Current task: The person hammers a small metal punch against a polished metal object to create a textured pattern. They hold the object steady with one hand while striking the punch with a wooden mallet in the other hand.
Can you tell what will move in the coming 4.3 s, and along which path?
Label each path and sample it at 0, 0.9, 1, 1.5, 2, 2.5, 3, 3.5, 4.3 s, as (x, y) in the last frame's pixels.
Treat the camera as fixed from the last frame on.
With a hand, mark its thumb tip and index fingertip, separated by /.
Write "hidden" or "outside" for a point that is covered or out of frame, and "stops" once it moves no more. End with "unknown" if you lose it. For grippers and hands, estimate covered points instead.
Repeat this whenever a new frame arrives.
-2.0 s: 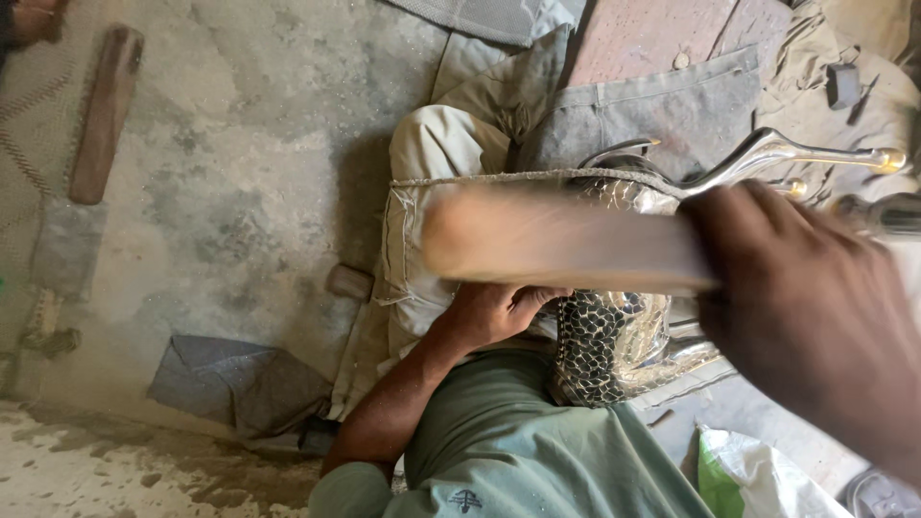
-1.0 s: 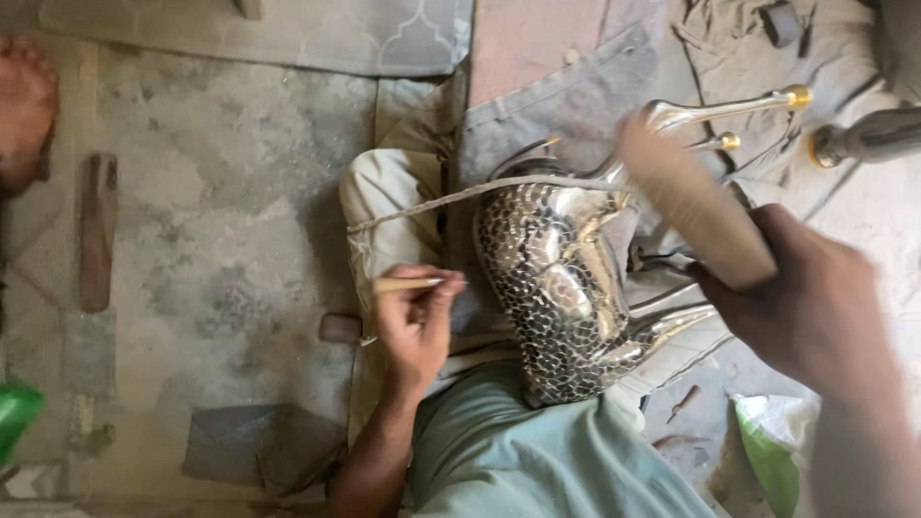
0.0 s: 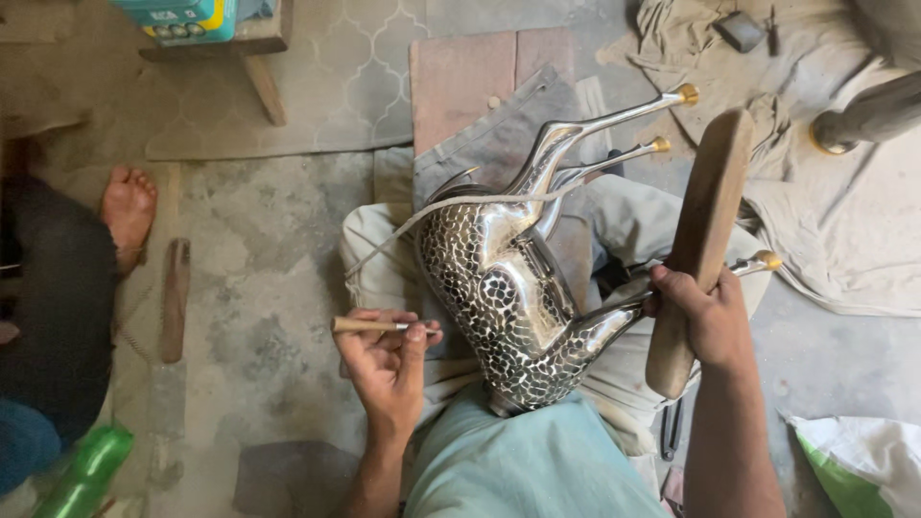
wooden mallet stick: (699, 250) (652, 271) (644, 271) (630, 193) (632, 239) (631, 256) (641, 277) (643, 231) (654, 219)
small metal punch: (377, 327) (497, 285) (491, 282) (513, 277) (515, 280) (517, 283) (526, 281) (536, 279) (542, 284)
polished metal animal figurine: (504, 295) (479, 306) (476, 309) (474, 320) (474, 319) (477, 320) (478, 319) (477, 322) (485, 319)
left hand: (416, 327)/(383, 311) (521, 299)/(504, 275) (518, 297)/(497, 282) (528, 292)/(517, 275) (533, 293)/(523, 278) (532, 293)/(522, 279) (535, 296)/(522, 278) (551, 301)/(538, 276) (554, 306)/(542, 275)
right hand: (662, 272)/(661, 277) (614, 310)/(626, 294) (612, 317)/(640, 268) (647, 272)/(672, 182) (662, 256)/(640, 198) (665, 271)/(641, 221) (678, 292)/(660, 238) (646, 290)/(672, 253) (659, 301)/(673, 273)

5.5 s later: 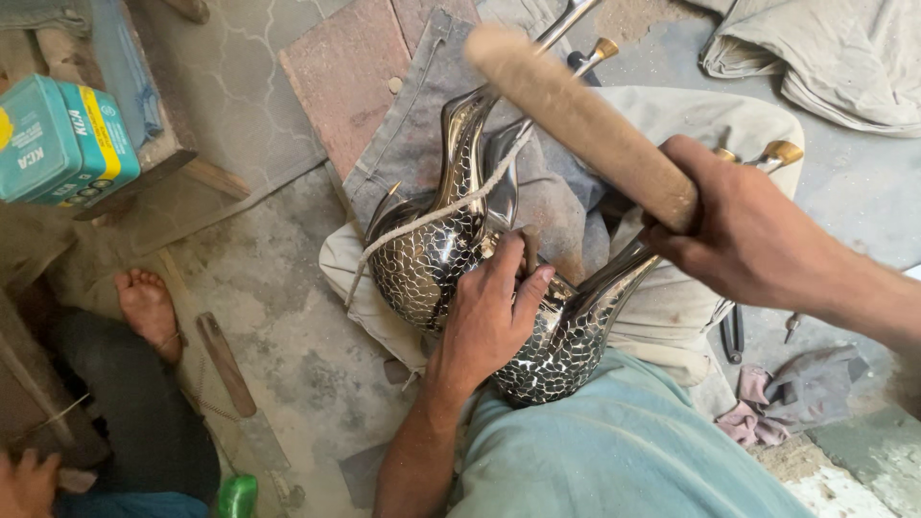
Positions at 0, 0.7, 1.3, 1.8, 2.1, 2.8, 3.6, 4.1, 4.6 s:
wooden mallet stick: (622, 155) (630, 204) (616, 208) (628, 184) (628, 179) (637, 158) (641, 231) (625, 219) (583, 281)
small metal punch: (530, 252) (526, 278) (531, 274) (533, 276) (534, 276) (532, 275) (529, 286) (434, 296) hidden
left hand: (548, 269)/(530, 242) (547, 291)/(530, 272) (548, 293)/(535, 261) (549, 292)/(535, 262) (550, 293)/(536, 269) (548, 292)/(537, 260) (548, 292)/(538, 265) (479, 297)/(444, 278) (508, 296)/(492, 324)
right hand: (664, 222)/(664, 185) (675, 246)/(700, 197) (669, 240)/(660, 189) (682, 246)/(678, 199) (662, 247)/(652, 189) (660, 246)/(659, 208) (708, 241)/(703, 206) (692, 283)/(687, 207) (666, 291)/(635, 221)

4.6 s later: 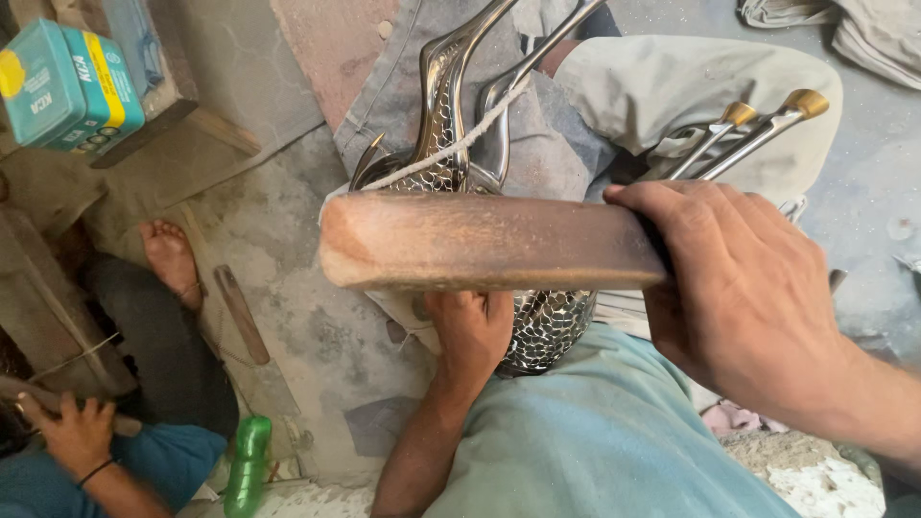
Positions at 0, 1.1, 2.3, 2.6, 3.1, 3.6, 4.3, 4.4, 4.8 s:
wooden mallet stick: (568, 245) (608, 208) (609, 216) (582, 219) (535, 230) (535, 224) (566, 217) (617, 216) (623, 220)
left hand: (507, 262)/(489, 290) (509, 257)/(493, 247) (518, 269)/(504, 264) (524, 269)/(508, 263) (525, 267)/(509, 256) (526, 268)/(510, 257) (535, 269)/(521, 256) stops
right hand: (659, 259)/(624, 179) (653, 227)/(578, 156) (640, 232)/(591, 173) (623, 214)/(565, 158) (658, 229)/(608, 180) (640, 223)/(602, 170) (653, 228)/(611, 160) (661, 215)/(621, 163) (681, 228)/(641, 174)

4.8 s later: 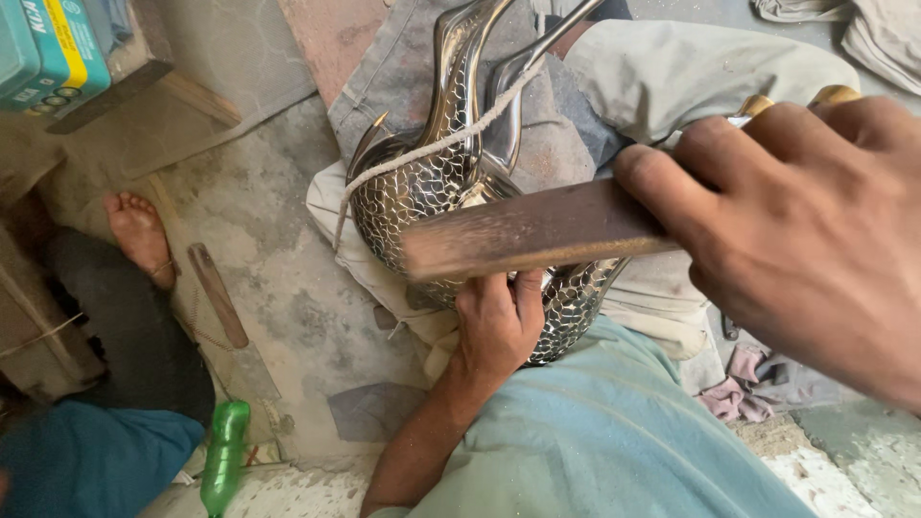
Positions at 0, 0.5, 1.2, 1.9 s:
wooden mallet stick: (633, 216) (591, 217) (637, 212) (847, 138)
left hand: (537, 263)/(525, 248) (539, 263)/(525, 247) (515, 268)/(505, 252) (572, 281)/(576, 235)
right hand: (693, 227)/(656, 169) (699, 247)/(658, 162) (726, 242)/(711, 141) (733, 229)/(773, 169)

